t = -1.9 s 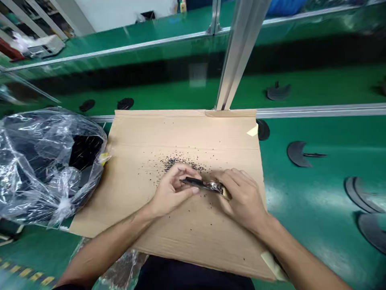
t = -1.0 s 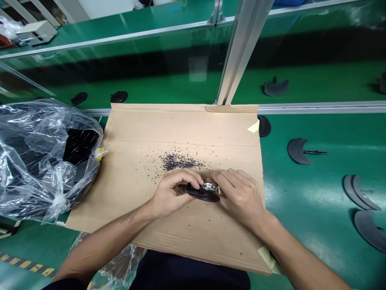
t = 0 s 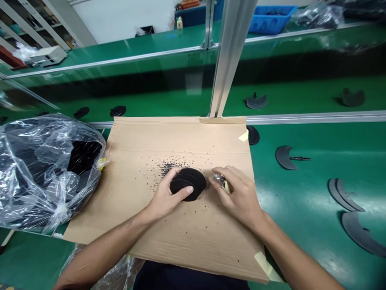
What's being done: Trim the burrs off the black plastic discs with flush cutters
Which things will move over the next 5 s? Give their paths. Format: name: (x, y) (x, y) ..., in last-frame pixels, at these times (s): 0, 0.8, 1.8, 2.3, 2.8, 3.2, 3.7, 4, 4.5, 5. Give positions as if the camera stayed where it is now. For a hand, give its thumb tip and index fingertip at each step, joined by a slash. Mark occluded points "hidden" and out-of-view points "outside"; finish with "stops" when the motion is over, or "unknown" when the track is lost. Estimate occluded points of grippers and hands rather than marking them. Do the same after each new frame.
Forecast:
flush cutters with cream handles: (223, 183) (227, 185) (202, 199) (226, 185) (231, 174) (230, 176) (231, 178) (231, 178) (225, 187) (220, 188)
black plastic disc assembly: (188, 184) (189, 167) (165, 107) stops
black crescent plastic piece with stem: (256, 102) (256, 102) (264, 103) (269, 103) (208, 168) (209, 169) (209, 170) (209, 171) (207, 183) (201, 185)
black oval plastic disc: hidden hidden hidden hidden hidden hidden (81, 138) (133, 158) (195, 169) (192, 177)
left hand: (193, 185)/(190, 172) (194, 166)/(198, 164) (266, 115)/(269, 110) (260, 115)/(260, 103) (166, 159)/(168, 149) (97, 157)/(91, 155) (71, 133)/(74, 141) (123, 153)/(121, 162) (192, 180)/(188, 165) (188, 183)/(190, 159)
right hand: (214, 177)/(211, 173) (220, 178)/(216, 175) (208, 196)/(207, 194) (223, 181)/(219, 180) (210, 172)/(213, 174) (210, 171)/(208, 172) (210, 170)/(207, 169) (210, 171)/(205, 164) (205, 182)/(202, 181) (201, 185)/(206, 191)

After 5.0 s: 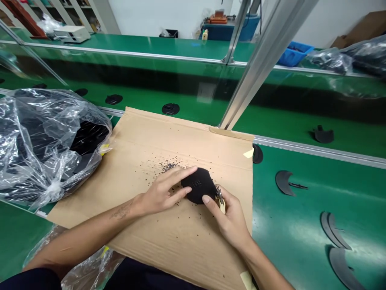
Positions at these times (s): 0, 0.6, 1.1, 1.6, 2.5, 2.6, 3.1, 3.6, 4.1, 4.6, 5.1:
flush cutters with cream handles: (221, 200) (225, 198) (222, 217) (213, 222) (213, 235) (214, 231) (215, 218) (216, 219) (214, 202) (208, 203) (207, 202)
black crescent plastic piece with stem: (204, 193) (201, 196) (199, 200) (197, 206) (188, 215) (189, 211) (186, 217) (186, 211) (184, 194) (186, 202) (185, 200)
black oval plastic disc: (195, 183) (198, 190) (192, 196) (190, 202) (181, 212) (182, 207) (180, 217) (180, 211) (181, 193) (182, 200) (182, 199)
left hand: (190, 188)/(198, 166) (187, 190)/(202, 177) (194, 204)/(202, 187) (192, 205)/(203, 196) (196, 220)/(192, 208) (197, 218)/(195, 206) (190, 208)/(193, 207) (192, 203)/(195, 207) (190, 200)/(196, 191) (191, 206)/(199, 197) (192, 206)/(198, 197)
right hand: (203, 193)/(205, 200) (207, 190)/(208, 188) (207, 201)/(205, 203) (208, 205)/(200, 206) (200, 213)/(194, 212) (201, 211)/(195, 212) (198, 206)/(195, 202) (198, 207)/(197, 209) (208, 197)/(203, 194) (206, 196)/(201, 195) (208, 193)/(203, 197)

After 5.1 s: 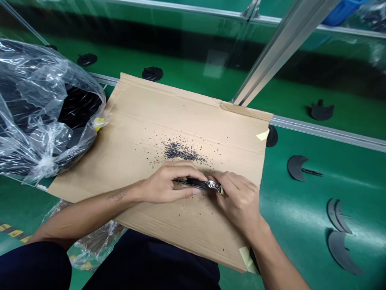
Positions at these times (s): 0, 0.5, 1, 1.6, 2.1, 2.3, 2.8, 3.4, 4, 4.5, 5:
flush cutters with cream handles: (215, 186) (218, 175) (214, 179) (216, 173) (227, 189) (220, 206) (220, 178) (215, 180) (221, 174) (224, 168) (221, 182)
black crescent plastic piece with stem: (193, 184) (185, 170) (196, 190) (195, 181) (198, 173) (194, 186) (194, 179) (195, 181) (188, 171) (188, 165) (190, 174)
black oval plastic disc: (189, 182) (182, 169) (192, 188) (191, 179) (193, 168) (191, 182) (188, 174) (189, 176) (185, 169) (185, 164) (187, 170)
left hand: (200, 190)/(208, 181) (194, 173)/(205, 162) (204, 195)/(218, 186) (202, 182)/(211, 172) (201, 177)/(195, 160) (202, 185)/(208, 181) (195, 175)/(200, 172) (197, 179)/(201, 173) (194, 175)/(203, 167) (191, 167)/(200, 156) (199, 176)/(192, 166)
right hand: (217, 177)/(211, 180) (219, 172)/(219, 172) (218, 178)/(213, 171) (215, 176)/(220, 156) (211, 190)/(213, 168) (207, 203)/(207, 183) (220, 175)/(218, 163) (219, 175)/(213, 167) (222, 172)/(220, 164) (226, 170)/(229, 154) (215, 178)/(222, 163)

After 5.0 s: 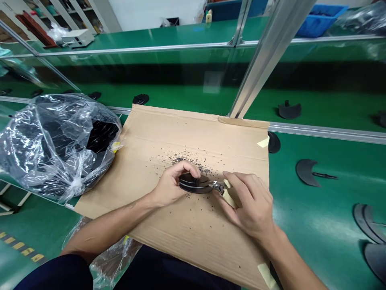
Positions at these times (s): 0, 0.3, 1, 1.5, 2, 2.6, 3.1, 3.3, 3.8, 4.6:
flush cutters with cream handles: (224, 191) (220, 185) (219, 185) (210, 191) (211, 194) (235, 182) (240, 177) (241, 176) (238, 182) (229, 187)
black crescent plastic piece with stem: (196, 186) (194, 174) (191, 106) (182, 103) stops
black oval plastic disc: (192, 182) (189, 173) (190, 106) (182, 103) stops
black crescent plastic piece with stem: (289, 111) (289, 111) (289, 111) (289, 111) (297, 115) (214, 190) (218, 185) (218, 185) (215, 196) (208, 199)
black oval plastic disc: hidden hidden hidden hidden hidden hidden hidden (99, 133) (196, 163) (191, 181)
left hand: (201, 186)/(194, 177) (198, 174)/(194, 165) (188, 104)/(194, 105) (278, 132)/(279, 137) (285, 121)/(287, 121) (198, 190)/(207, 193) (108, 152)/(106, 148) (106, 135)/(100, 135) (191, 165)/(197, 160) (194, 180)/(189, 168)
right hand: (218, 187)/(222, 172) (220, 186)/(222, 172) (225, 190)/(223, 176) (216, 199)/(216, 184) (219, 199)/(218, 191) (216, 179)/(220, 178) (220, 176)/(224, 173) (220, 176)/(226, 173) (218, 183)/(224, 181) (209, 188)/(213, 185)

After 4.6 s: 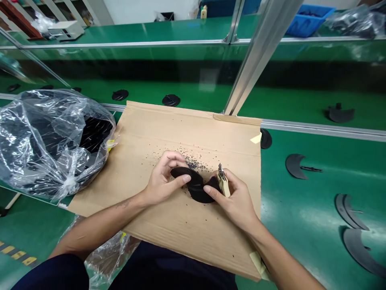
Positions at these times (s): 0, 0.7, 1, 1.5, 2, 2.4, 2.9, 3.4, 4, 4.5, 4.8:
flush cutters with cream handles: (223, 181) (218, 190) (218, 196) (219, 196) (217, 194) (215, 199) (213, 203) (214, 202) (219, 185) (211, 189) (212, 188)
black crescent plastic piece with stem: (203, 193) (199, 191) (197, 188) (195, 187) (193, 185) (188, 186) (188, 190) (185, 191) (180, 179) (179, 183) (180, 183)
black oval plastic disc: (186, 176) (191, 186) (193, 188) (189, 187) (188, 185) (188, 186) (187, 191) (185, 194) (183, 182) stops
left hand: (190, 175)/(185, 163) (198, 187)/(195, 181) (199, 192)/(198, 183) (200, 193)/(201, 181) (198, 191)/(201, 183) (197, 190)/(203, 177) (196, 192)/(199, 186) (198, 196)/(198, 188) (194, 188)/(195, 178) (195, 193)/(198, 180) (196, 193)/(198, 181)
right hand: (204, 182)/(208, 180) (198, 187)/(207, 187) (196, 193)/(206, 193) (204, 190)/(205, 188) (201, 189)/(203, 187) (205, 191)/(202, 190) (206, 193)/(202, 194) (205, 193)/(200, 191) (212, 180)/(210, 179) stops

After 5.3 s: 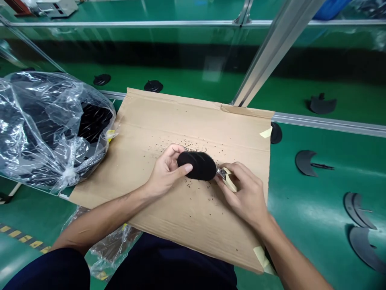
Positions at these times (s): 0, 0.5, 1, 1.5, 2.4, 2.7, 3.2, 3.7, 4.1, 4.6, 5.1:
flush cutters with cream handles: (226, 177) (225, 189) (222, 185) (222, 185) (220, 184) (223, 178) (238, 187) (220, 198) (229, 183) (217, 185) (215, 185)
black crescent plastic piece with stem: (200, 167) (207, 192) (201, 188) (202, 189) (203, 184) (200, 186) (208, 178) (216, 198) (211, 86) (216, 82) (194, 86)
black oval plastic disc: (193, 164) (202, 190) (196, 184) (196, 185) (198, 181) (195, 185) (201, 180) (211, 196) (209, 85) (216, 82) (193, 86)
left hand: (192, 166)/(188, 155) (201, 186)/(209, 186) (198, 185)/(205, 176) (196, 183)/(206, 177) (198, 184)/(207, 176) (195, 186)/(212, 172) (201, 183)/(206, 171) unknown
right hand: (217, 175)/(217, 170) (215, 183)/(214, 177) (220, 179)/(214, 174) (224, 175)/(219, 173) (224, 175)/(218, 174) (225, 172)/(221, 169) (219, 180)/(224, 166) (233, 185)/(219, 182) (239, 179)/(230, 172) (227, 183)/(219, 177) (227, 184)/(217, 178)

